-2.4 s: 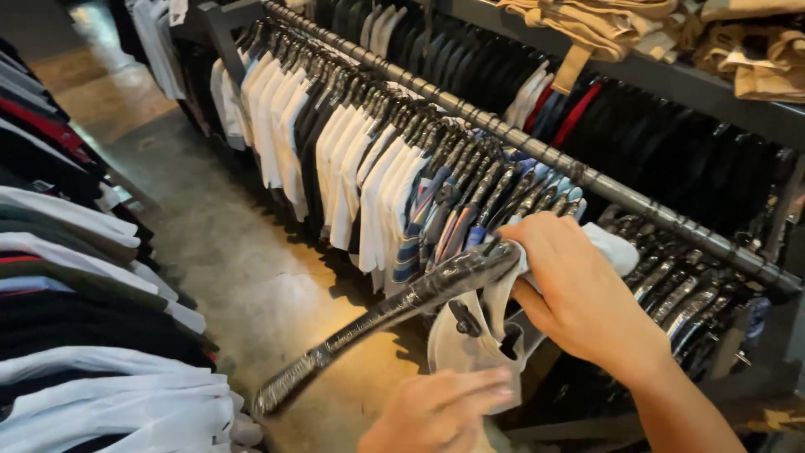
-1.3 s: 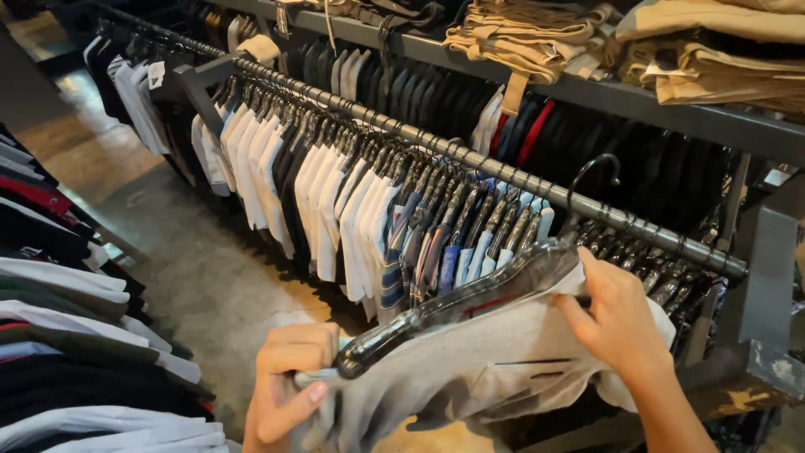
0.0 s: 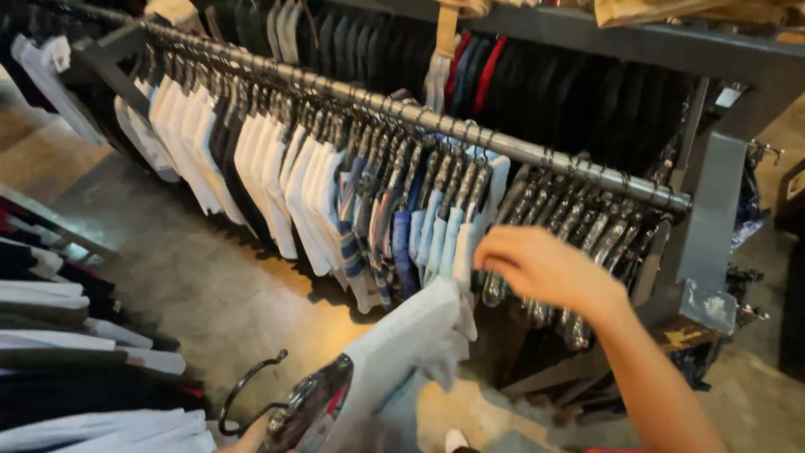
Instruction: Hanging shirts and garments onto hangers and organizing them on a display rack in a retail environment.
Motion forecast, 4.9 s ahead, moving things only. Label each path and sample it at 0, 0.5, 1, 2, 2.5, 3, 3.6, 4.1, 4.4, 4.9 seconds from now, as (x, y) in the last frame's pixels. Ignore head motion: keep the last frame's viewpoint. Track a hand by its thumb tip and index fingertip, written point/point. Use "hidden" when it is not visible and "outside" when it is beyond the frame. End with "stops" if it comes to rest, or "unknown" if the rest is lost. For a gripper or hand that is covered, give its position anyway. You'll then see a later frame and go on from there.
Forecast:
light grey T-shirt: (396, 352) (423, 317) (437, 297) (457, 269) (474, 294) stops
plastic-wrapped black hanger: (308, 403) hidden hidden (467, 179) (501, 195) stops
right hand: (485, 273)/(476, 264) (484, 233)/(477, 225) (458, 201)/(466, 188) (479, 240)/(477, 229) (491, 421)/(476, 411) outside outside outside outside outside

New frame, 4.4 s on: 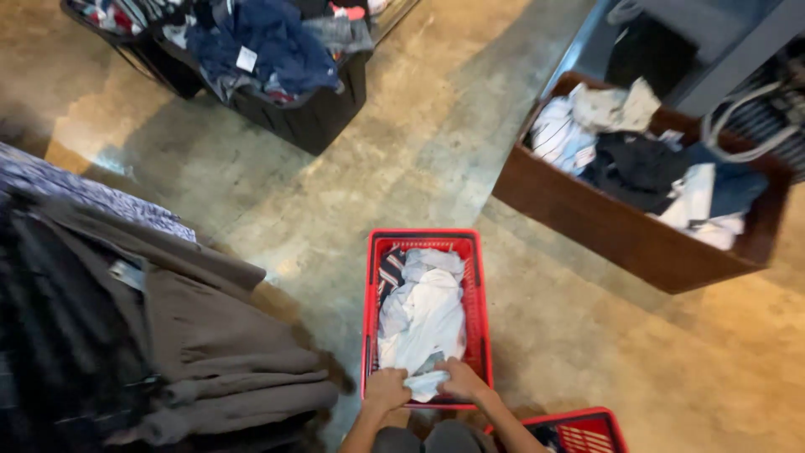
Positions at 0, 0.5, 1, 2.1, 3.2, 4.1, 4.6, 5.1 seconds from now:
white T-shirt with red collar trim: (423, 330) (415, 443) outside hidden hidden hidden hidden hidden
left hand: (403, 392)/(404, 383) (379, 396)/(375, 369) outside unknown
right hand: (439, 390)/(435, 371) outside/(455, 438) (571, 399)/(631, 386) unknown

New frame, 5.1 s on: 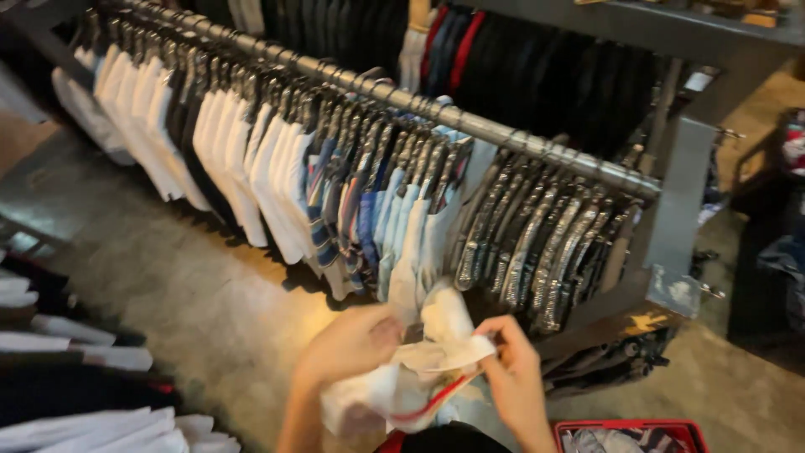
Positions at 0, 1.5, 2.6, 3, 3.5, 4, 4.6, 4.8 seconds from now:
white T-shirt with red collar trim: (415, 371) (411, 307) (353, 329) (389, 333) (400, 319) (390, 358) (389, 373) (388, 362)
matte black hanger: hidden (278, 385) outside outside (351, 245) (313, 373) (273, 447) (275, 446)
left hand: (396, 337)/(396, 321) outside outside outside/(222, 445) outside outside outside/(276, 432) outside/(281, 423)
right hand: (476, 346)/(476, 336) (393, 239)/(400, 226) (287, 360)/(262, 335) (306, 370)/(264, 337) (419, 251)/(404, 212) (384, 336)/(370, 306) (373, 351)/(353, 326) (381, 319)/(345, 296)

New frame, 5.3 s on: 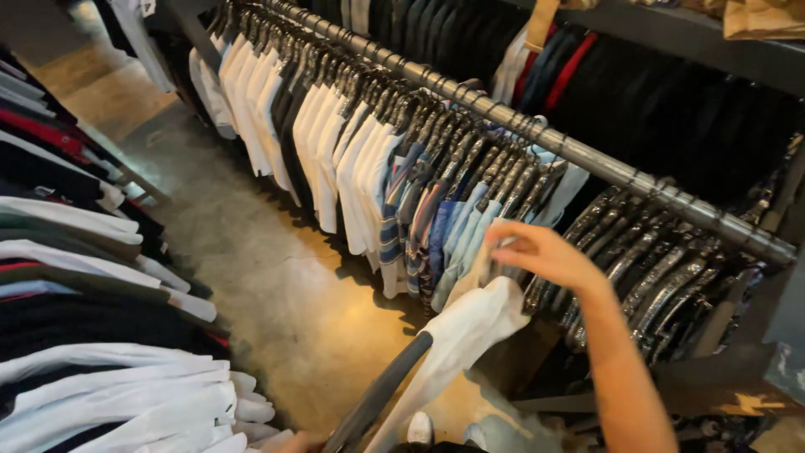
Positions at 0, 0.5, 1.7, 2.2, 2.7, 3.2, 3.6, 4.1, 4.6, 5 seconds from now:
white T-shirt with red collar trim: (459, 340) (475, 316) (486, 287) stops
matte black hanger: (358, 422) (433, 345) (533, 185) stops
left hand: (362, 443)/(352, 412) (436, 363)/(425, 341) (559, 240)/(549, 225) outside outside outside outside outside outside outside
right hand: (500, 254)/(499, 232) (510, 215)/(508, 201) (575, 413)/(563, 398) outside outside outside outside outside outside outside

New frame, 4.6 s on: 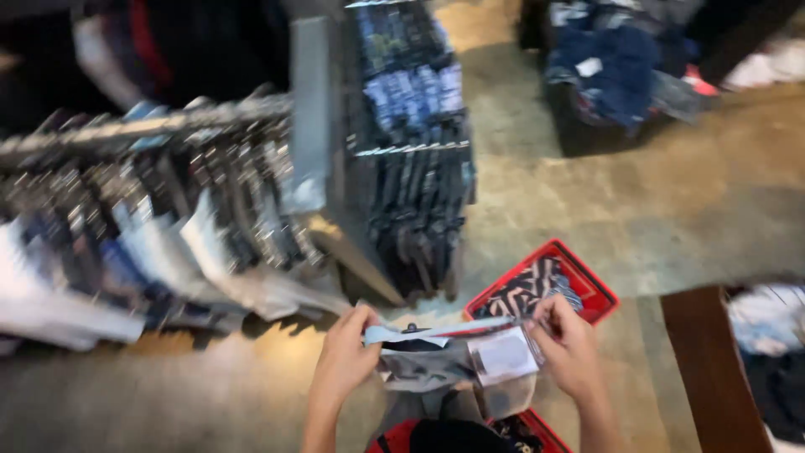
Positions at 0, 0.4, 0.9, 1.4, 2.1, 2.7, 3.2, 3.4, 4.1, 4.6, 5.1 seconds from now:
light grey T-shirt with tags: (440, 365) (323, 365) outside outside (132, 406) (180, 395) (157, 328) (179, 312) (261, 357) (221, 356) (42, 417)
plastic-wrapped black hanger: hidden hidden hidden hidden hidden hidden hidden hidden (181, 171) (10, 313) (115, 448)
left hand: (375, 337)/(375, 321) (282, 382)/(271, 368) outside outside (100, 438)/(82, 427) (112, 441)/(119, 413) (146, 397)/(132, 385) (159, 373)/(149, 362) (176, 177)/(168, 179) (19, 350)/(31, 332) outside
right hand: (528, 327)/(540, 325) (406, 339)/(417, 334) (266, 371)/(260, 369) (200, 372)/(204, 366) (208, 346)/(206, 338) (241, 312)/(237, 303) (214, 271)/(210, 261) (240, 276)/(237, 268) (301, 305)/(294, 296) (198, 269)/(198, 256) outside

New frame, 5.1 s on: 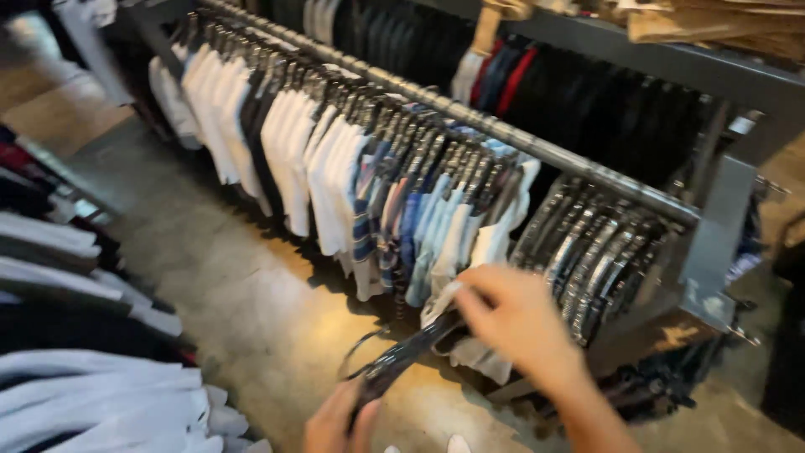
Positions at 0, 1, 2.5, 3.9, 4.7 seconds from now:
light grey T-shirt with tags: (475, 346) (513, 339) (586, 356) (436, 341) (494, 282)
plastic-wrapped black hanger: (384, 371) (434, 329) (608, 218) (361, 347) (429, 332)
left hand: (375, 401)/(365, 376) (414, 424)/(410, 376) (420, 377)/(409, 364) (351, 392)/(350, 373) (423, 373)/(416, 350)
right hand: (462, 293)/(463, 282) (514, 316)/(492, 265) (674, 240)/(671, 214) (510, 276)/(490, 247) (500, 201)/(494, 195)

